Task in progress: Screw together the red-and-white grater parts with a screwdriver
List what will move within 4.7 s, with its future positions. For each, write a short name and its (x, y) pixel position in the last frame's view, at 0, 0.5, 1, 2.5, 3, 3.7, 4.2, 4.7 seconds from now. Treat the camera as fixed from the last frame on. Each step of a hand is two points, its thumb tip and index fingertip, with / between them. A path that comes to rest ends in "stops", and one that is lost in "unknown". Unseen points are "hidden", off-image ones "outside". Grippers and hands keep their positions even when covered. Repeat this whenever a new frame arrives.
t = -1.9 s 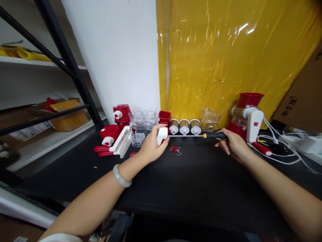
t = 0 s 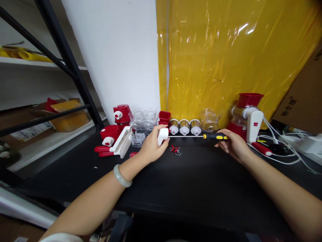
right hand: (221, 131)/(218, 135) (221, 127)/(224, 142) (221, 127)/(221, 140) (221, 127)/(216, 136) (219, 131)/(217, 135) (220, 128)/(218, 138) (220, 127)/(220, 140) (219, 134)/(217, 134)

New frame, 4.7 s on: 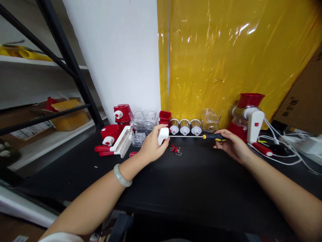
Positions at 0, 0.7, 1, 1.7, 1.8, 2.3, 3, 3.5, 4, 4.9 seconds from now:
black and yellow screwdriver: (204, 136) (204, 137) (205, 138) (203, 137) (203, 136) (202, 137) (201, 139) (201, 136) (203, 136) (207, 127)
left hand: (167, 139)/(166, 126) (167, 139)/(166, 126) (167, 140)/(166, 126) (167, 139)/(165, 126) (167, 139)/(165, 126) (166, 139)/(165, 126) (166, 139)/(165, 126) (166, 138)/(164, 125) (167, 138)/(165, 126) (177, 128)/(172, 122)
right hand: (220, 134)/(218, 134) (218, 130)/(217, 136) (219, 129)/(216, 138) (219, 134)/(217, 137) (218, 132)/(218, 138) (217, 129)/(219, 143) (214, 132)/(213, 139) (216, 132)/(217, 140) (218, 129)/(219, 141) (220, 117)/(221, 123)

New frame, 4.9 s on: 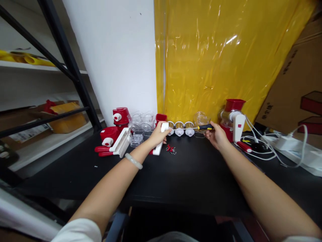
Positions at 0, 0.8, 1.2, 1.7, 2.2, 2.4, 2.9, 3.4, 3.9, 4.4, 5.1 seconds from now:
right hand: (208, 119)/(210, 125) (207, 123)/(207, 131) (208, 124)/(207, 131) (210, 129)/(206, 129) (209, 128)/(207, 129) (209, 127)/(208, 130) (208, 125)/(207, 129) (208, 125)/(208, 131) (209, 125)/(209, 132) (207, 129)/(207, 130) (206, 128)/(208, 131)

